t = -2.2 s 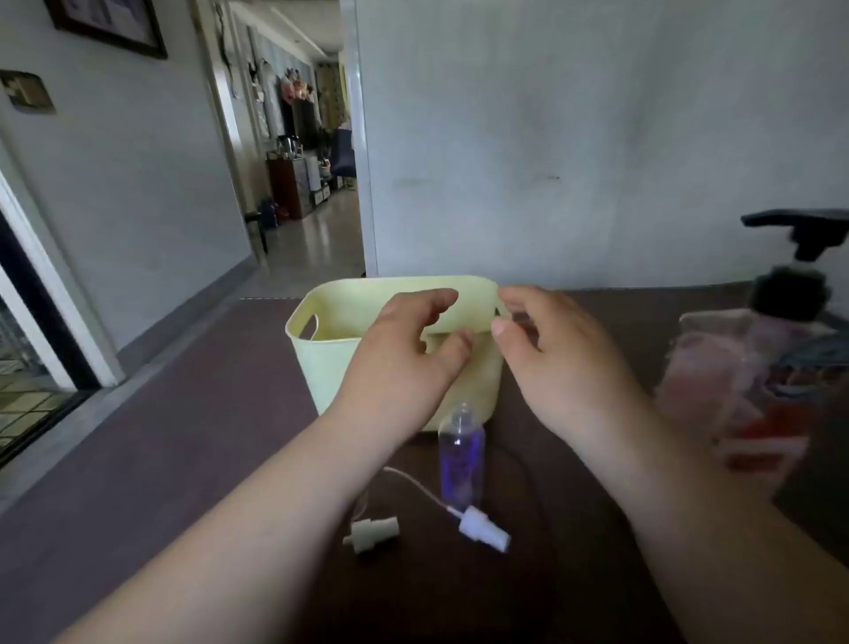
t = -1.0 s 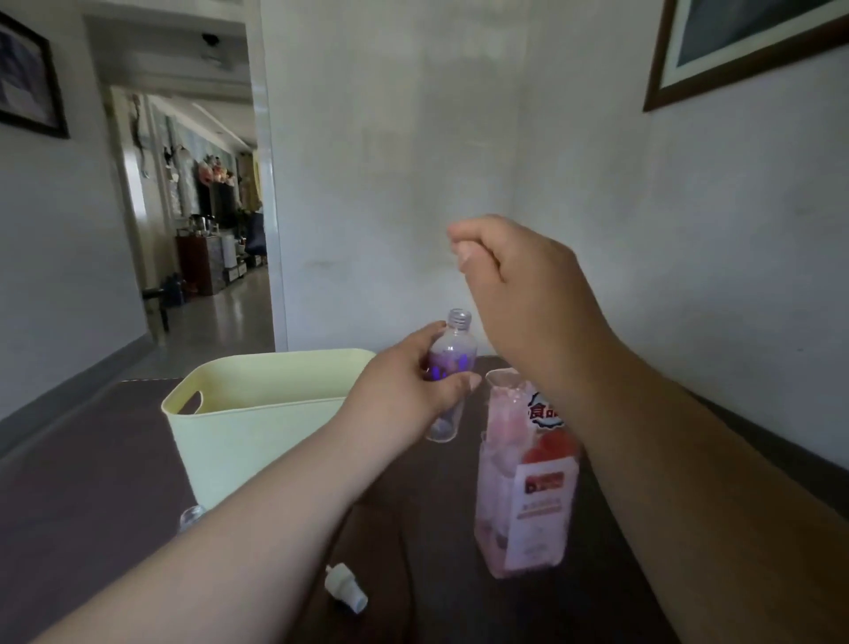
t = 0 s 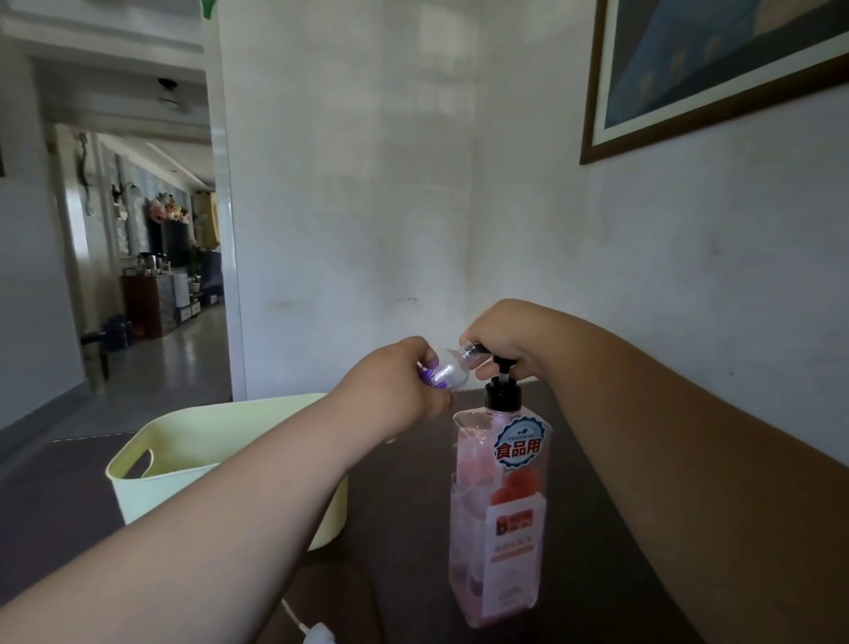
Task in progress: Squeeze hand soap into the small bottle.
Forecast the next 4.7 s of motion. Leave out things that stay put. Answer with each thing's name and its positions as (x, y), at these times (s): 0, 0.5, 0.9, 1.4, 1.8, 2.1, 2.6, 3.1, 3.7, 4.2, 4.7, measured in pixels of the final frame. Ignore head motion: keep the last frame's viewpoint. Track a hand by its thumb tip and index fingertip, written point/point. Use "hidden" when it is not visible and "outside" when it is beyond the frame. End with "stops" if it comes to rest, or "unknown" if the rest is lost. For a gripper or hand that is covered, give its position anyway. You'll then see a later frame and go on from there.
small clear bottle with purple label: (436, 376) (429, 368) (428, 377) (428, 363) (429, 380) (426, 365) (427, 373) (426, 366) (431, 375) (434, 359) (431, 374)
left hand: (450, 391)/(439, 368) (452, 383)/(443, 340) (447, 392)/(448, 348) (450, 378)/(445, 329) (449, 395)/(446, 348) (449, 385)/(444, 338) (450, 391)/(446, 346) (450, 384)/(445, 334) (451, 395)/(451, 353) (455, 382)/(451, 336) (450, 394)/(451, 359)
right hand: (475, 344)/(469, 356) (486, 341)/(480, 358) (479, 361)/(481, 369) (474, 338)/(473, 342) (482, 359)/(482, 368) (474, 350)/(476, 360) (468, 363)/(473, 367) (470, 346)/(473, 352) (470, 361)/(474, 360) (477, 338)/(473, 356) (474, 355)/(472, 363)

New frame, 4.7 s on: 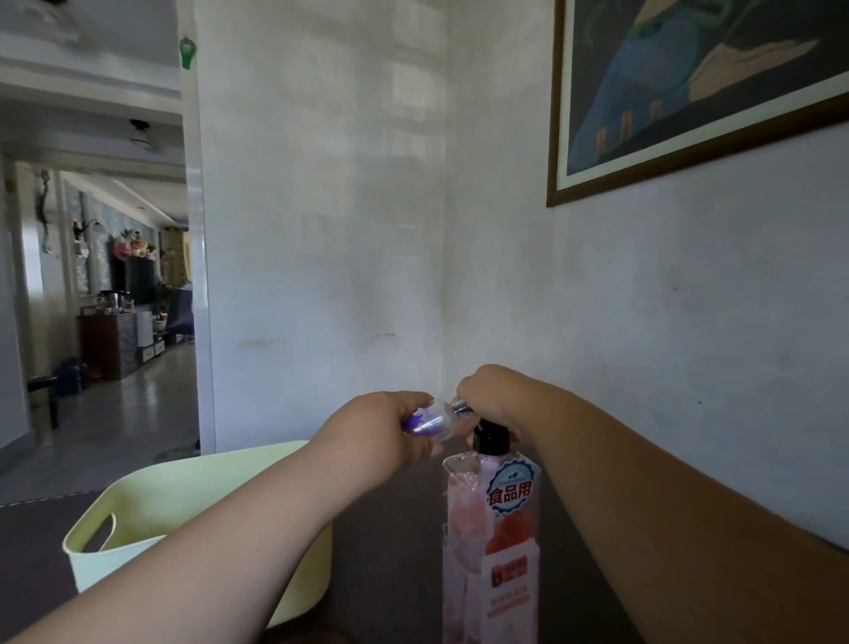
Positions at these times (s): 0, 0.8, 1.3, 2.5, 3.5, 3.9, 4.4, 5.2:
small clear bottle with purple label: (421, 422) (421, 416) (420, 415) (420, 408) (422, 410) (424, 422) (425, 405) (421, 419)
left hand: (440, 441)/(439, 403) (437, 440)/(436, 397) (438, 439)/(434, 389) (439, 431)/(433, 378) (442, 429)/(431, 376) (439, 441)/(433, 389) (442, 429)/(433, 375) (437, 440)/(431, 386)
right hand: (460, 397)/(458, 405) (456, 410)/(457, 404) (460, 394)/(457, 405) (459, 383)/(458, 399) (460, 371)/(463, 393) (460, 412)/(464, 409) (463, 379)/(464, 398) (456, 404)/(461, 409)

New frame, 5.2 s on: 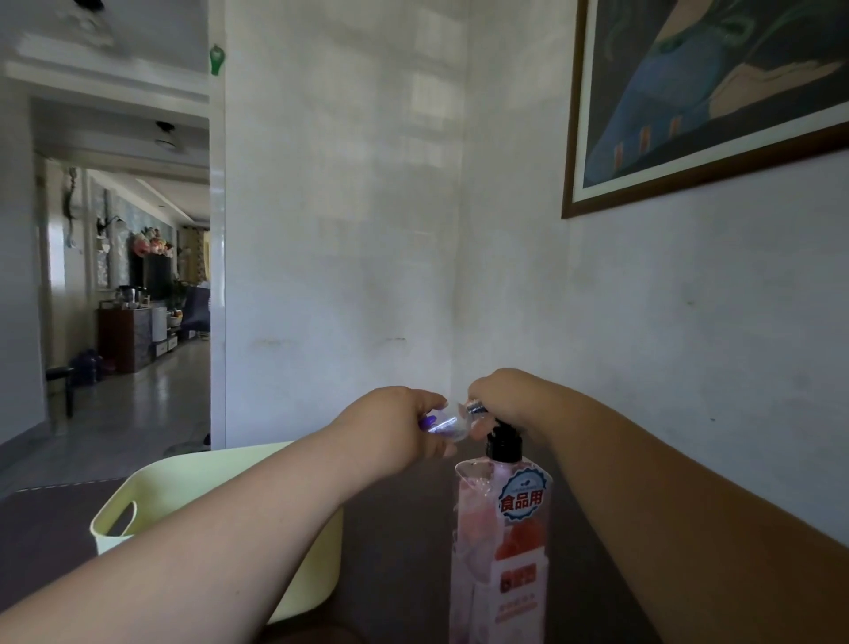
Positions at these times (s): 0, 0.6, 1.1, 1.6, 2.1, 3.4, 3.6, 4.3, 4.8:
right hand: (470, 410)/(475, 415) (472, 400)/(470, 404) (475, 389)/(475, 405) (475, 408)/(474, 411) (478, 393)/(476, 403) (476, 413)/(478, 405) (476, 424)/(479, 415) (476, 406)/(476, 403) (479, 410)/(481, 407)

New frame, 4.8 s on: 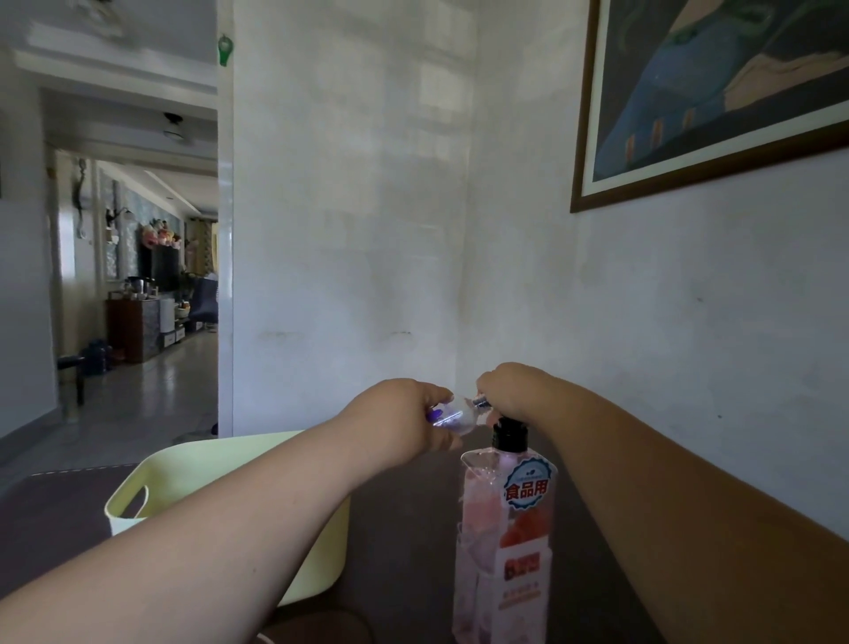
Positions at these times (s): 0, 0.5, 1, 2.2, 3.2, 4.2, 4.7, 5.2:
right hand: (486, 402)/(487, 399) (486, 406)/(485, 392) (492, 398)/(492, 396) (485, 369)/(484, 392) (490, 395)/(489, 398) (490, 379)/(486, 393) (480, 396)/(477, 405) (476, 376)/(475, 382)

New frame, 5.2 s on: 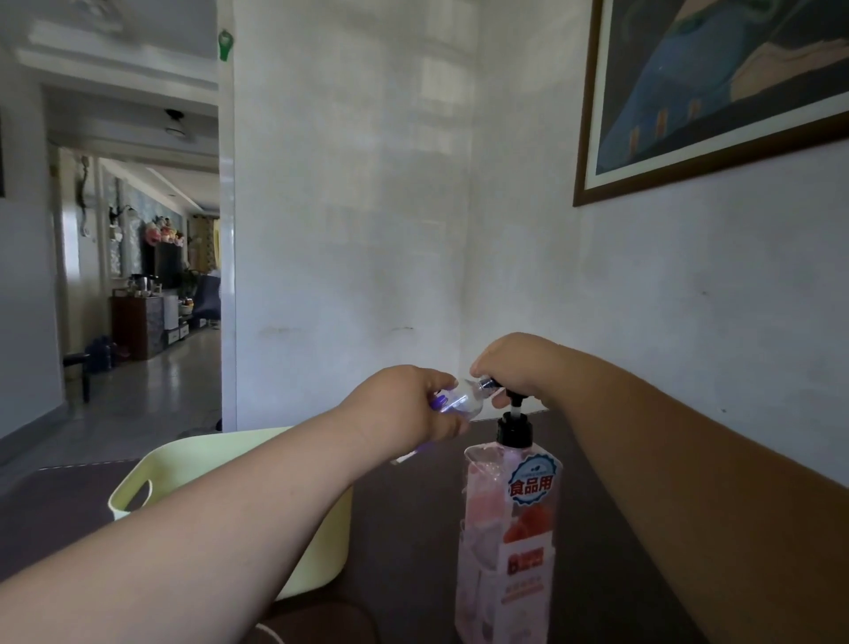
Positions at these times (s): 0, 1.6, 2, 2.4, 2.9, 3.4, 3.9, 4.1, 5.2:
left hand: (467, 419)/(457, 372) (459, 430)/(456, 387) (462, 418)/(454, 371) (458, 430)/(456, 385) (464, 423)/(455, 377) (460, 434)/(454, 385) (462, 423)/(453, 374) (459, 431)/(455, 392) (457, 433)/(455, 390)
right hand: (477, 370)/(476, 376) (472, 388)/(477, 392) (487, 382)/(480, 392) (488, 412)/(487, 403) (487, 377)/(486, 391) (485, 399)/(484, 389) (483, 381)/(483, 389) (484, 402)/(482, 387) (482, 389)/(479, 397)

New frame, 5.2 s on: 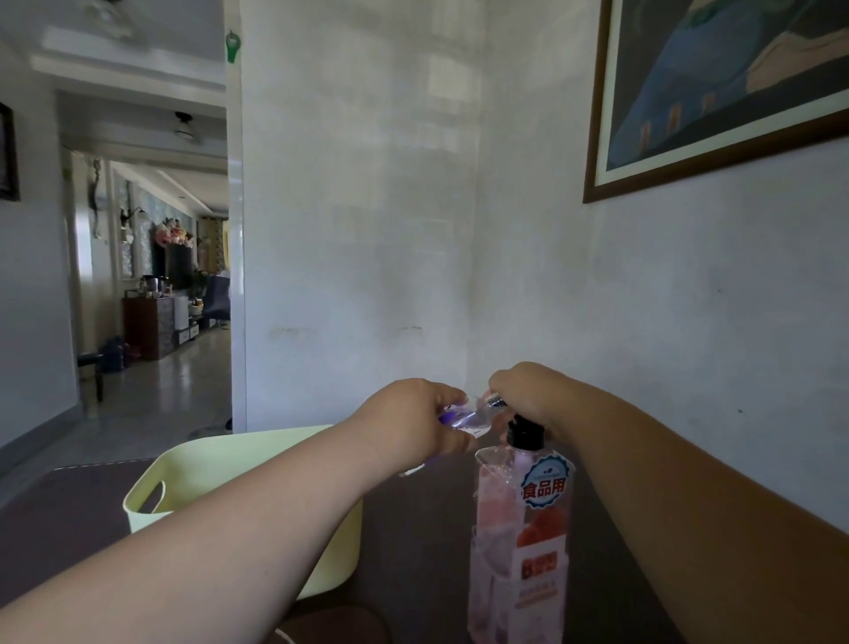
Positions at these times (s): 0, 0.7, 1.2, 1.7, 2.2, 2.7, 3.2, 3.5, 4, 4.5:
left hand: (470, 435)/(467, 392) (473, 422)/(465, 373) (473, 437)/(466, 393) (473, 424)/(467, 383) (475, 436)/(472, 408) (474, 425)/(472, 385) (470, 435)/(468, 422) (477, 425)/(473, 390) (474, 434)/(470, 418) (479, 426)/(474, 390)

